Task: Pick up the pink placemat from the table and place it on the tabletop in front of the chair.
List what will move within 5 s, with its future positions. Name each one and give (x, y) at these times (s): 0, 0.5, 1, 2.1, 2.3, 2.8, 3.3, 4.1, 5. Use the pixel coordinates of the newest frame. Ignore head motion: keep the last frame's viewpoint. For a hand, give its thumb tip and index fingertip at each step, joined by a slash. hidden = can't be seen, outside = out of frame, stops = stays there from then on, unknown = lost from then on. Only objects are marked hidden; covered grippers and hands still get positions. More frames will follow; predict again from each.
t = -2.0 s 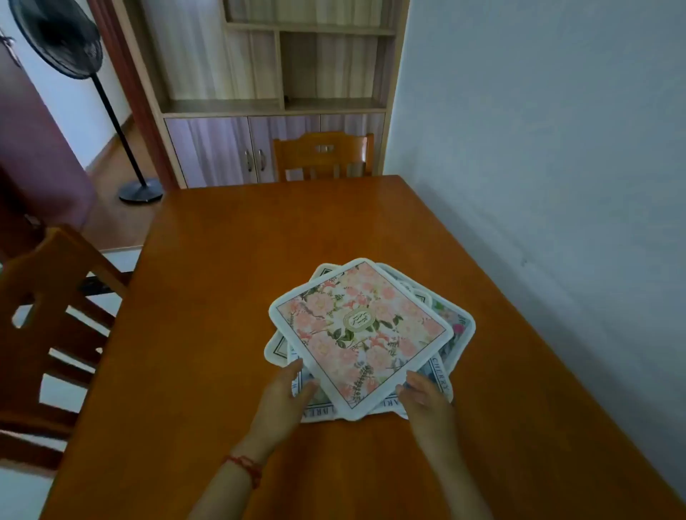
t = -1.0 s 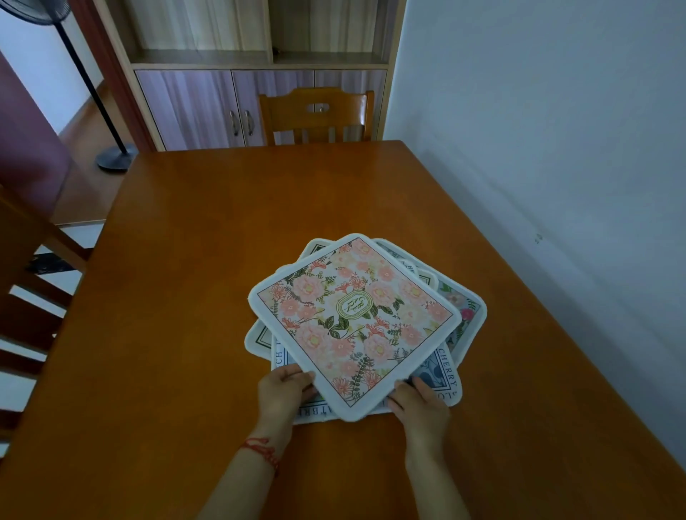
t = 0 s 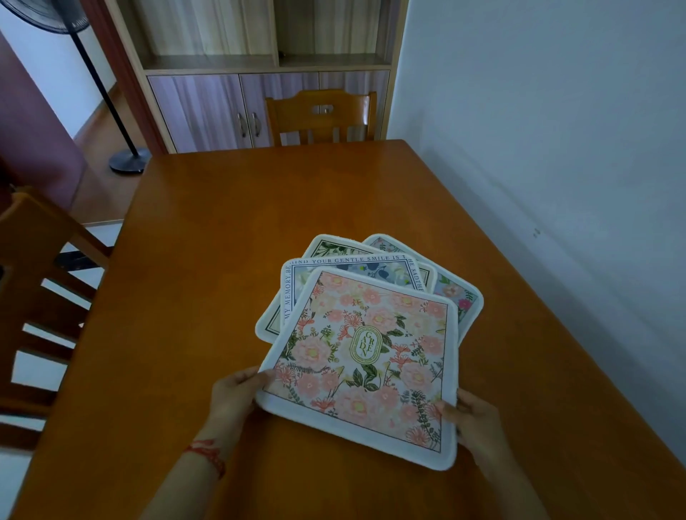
pink floral placemat: (366, 345) (361, 363) (360, 365) outside outside hidden hidden hidden hidden
left hand: (274, 372)/(272, 372) (287, 343)/(287, 342) (284, 357)/(282, 358) outside outside unknown
right hand: (435, 405)/(434, 386) (437, 406)/(437, 387) (445, 376)/(446, 372) outside outside unknown

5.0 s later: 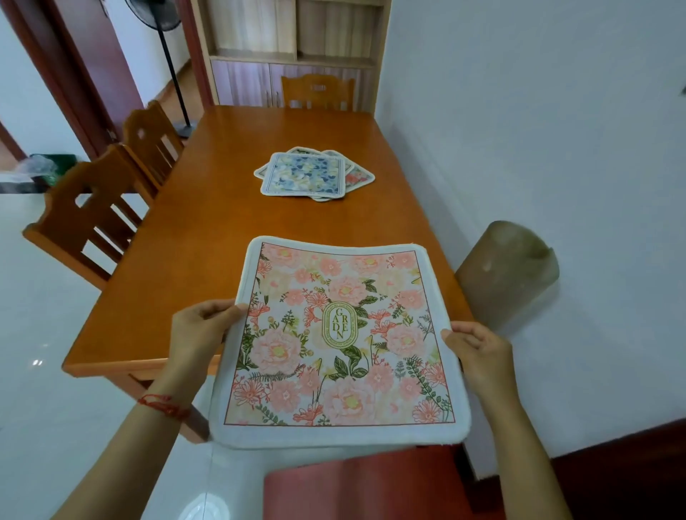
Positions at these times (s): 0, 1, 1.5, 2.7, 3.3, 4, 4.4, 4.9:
pink floral placemat: (340, 325) (364, 267) (366, 270) (353, 287) (354, 288) (355, 285) (357, 281) (356, 278)
left hand: (247, 303)/(246, 303) (298, 247)/(298, 248) (309, 252)/(310, 253) (298, 283)/(294, 283) (300, 284)/(295, 283) (300, 280)/(296, 280) (309, 277)/(304, 280) (306, 284)/(287, 282)
right hand: (442, 331)/(444, 327) (439, 264)/(441, 258) (431, 265)/(431, 260) (411, 282)/(411, 283) (413, 284)/(413, 284) (414, 283)/(414, 283) (412, 277)/(412, 275) (369, 264)/(365, 259)

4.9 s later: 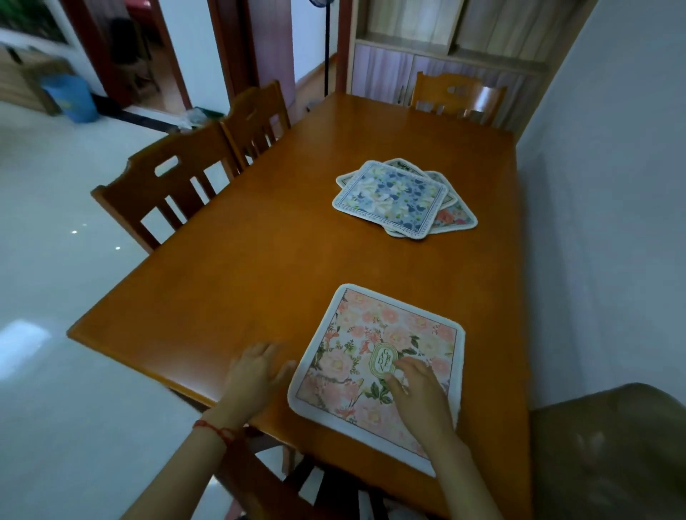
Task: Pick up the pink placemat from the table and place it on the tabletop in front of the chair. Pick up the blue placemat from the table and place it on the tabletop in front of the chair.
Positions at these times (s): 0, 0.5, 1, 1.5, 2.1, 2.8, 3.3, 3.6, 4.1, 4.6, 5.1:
left hand: (296, 358)/(283, 339) (148, 354)/(156, 350) outside outside outside outside outside (17, 150)/(31, 166) (89, 111)/(102, 126) (151, 108)/(165, 121) (202, 102)/(218, 116)
right hand: (387, 368)/(391, 353) (258, 342)/(268, 323) (54, 357)/(74, 333) outside outside outside (25, 173)/(50, 181) (67, 154)/(87, 159) (119, 123)/(137, 129) (160, 122)/(176, 127) (198, 122)/(216, 133)

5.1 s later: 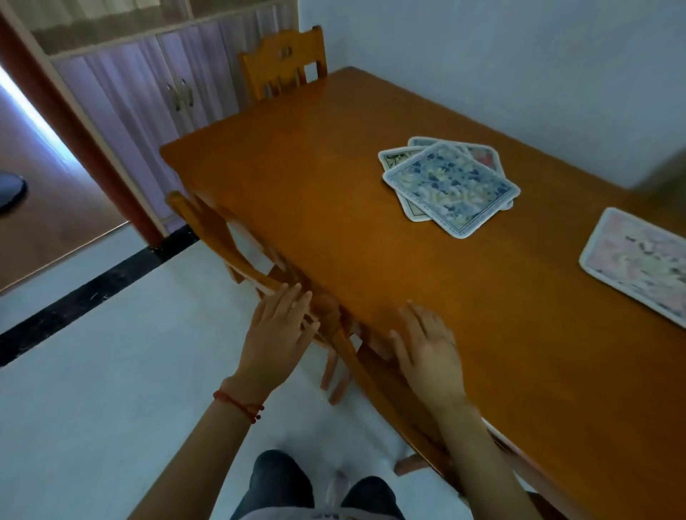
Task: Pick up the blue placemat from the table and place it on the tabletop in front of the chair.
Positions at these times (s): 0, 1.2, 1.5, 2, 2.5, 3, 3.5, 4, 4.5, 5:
blue floral placemat: (450, 187) (450, 187) (450, 187) (450, 187) (447, 185) (446, 188) (439, 196) (429, 213) (428, 217) (427, 219)
left hand: (317, 312)/(303, 307) (372, 208)/(372, 205) (385, 203)/(387, 194) (387, 180)/(384, 171) (390, 172)/(393, 170) (385, 178)/(386, 173) (377, 188)/(378, 184) (363, 206)/(366, 200) (383, 184)/(384, 184) (394, 176)/(394, 177)
right hand: (394, 330)/(399, 312) (424, 246)/(435, 247) (430, 234)/(439, 237) (451, 226)/(461, 228) (460, 227)/(471, 229) (464, 231)/(475, 235) (459, 240)/(466, 243) (447, 264)/(454, 259) (468, 245)/(470, 245) (477, 231)/(477, 228)

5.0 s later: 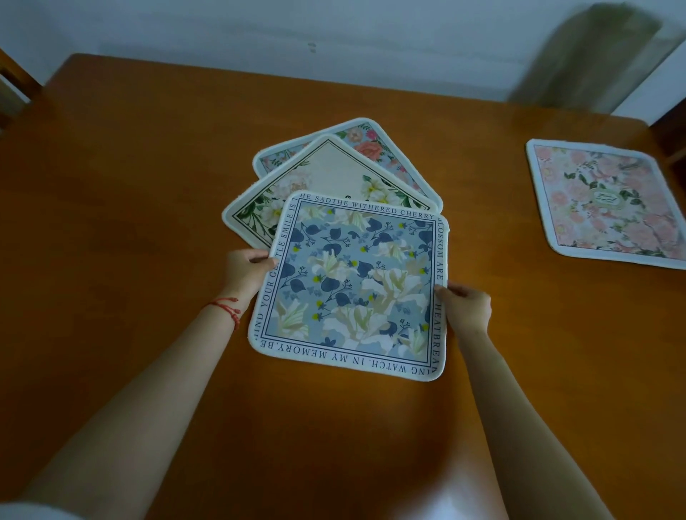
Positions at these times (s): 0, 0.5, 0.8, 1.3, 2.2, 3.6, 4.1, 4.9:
blue floral placemat: (354, 280) (357, 305) (374, 342) (414, 403) (514, 471) (520, 416) (511, 409) (512, 411)
left hand: (276, 260)/(275, 255) (274, 279)/(274, 269) (280, 313)/(281, 302) (309, 369)/(312, 354) (405, 457)/(395, 430) (433, 403)/(421, 389) (427, 395)/(414, 385) (427, 398)/(415, 387)
right hand: (439, 285)/(436, 282) (449, 308)/(449, 306) (481, 351)/(479, 347) (547, 428)/(546, 419) (659, 480)/(655, 471) (631, 425)/(625, 416) (620, 416)/(613, 406) (622, 419)/(613, 407)

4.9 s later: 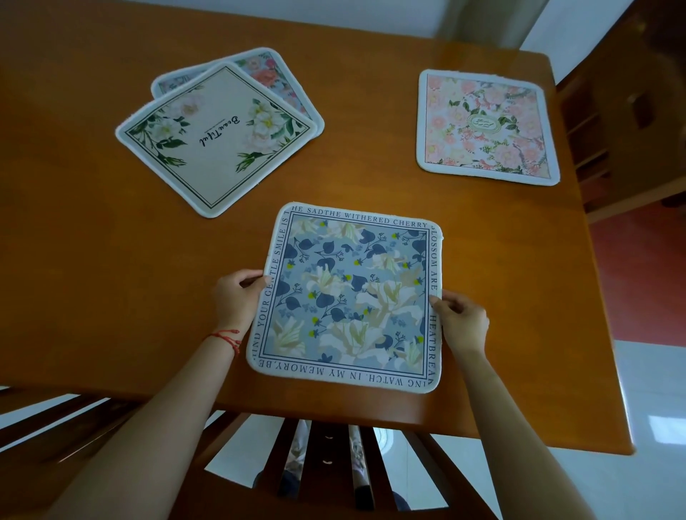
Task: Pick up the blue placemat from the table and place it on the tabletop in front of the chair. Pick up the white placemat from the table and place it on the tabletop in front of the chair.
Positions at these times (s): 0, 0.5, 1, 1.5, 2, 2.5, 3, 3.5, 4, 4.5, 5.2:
left hand: (267, 275)/(263, 270) (266, 282)/(262, 277) (239, 310)/(228, 281) (146, 342)/(133, 307) (39, 367)/(58, 323) outside outside (38, 178)/(47, 151) (102, 144)/(106, 125) (144, 112)/(148, 105) (140, 121)/(142, 115)
right hand: (436, 296)/(436, 291) (433, 300)/(436, 294) (376, 320)/(388, 297) (268, 338)/(285, 311) (162, 345)/(201, 312) (36, 330)/(70, 298) (56, 289)/(93, 263) (163, 222)/(184, 206) (201, 184)/(221, 175) (235, 169)/(258, 164) (250, 171)/(260, 170)

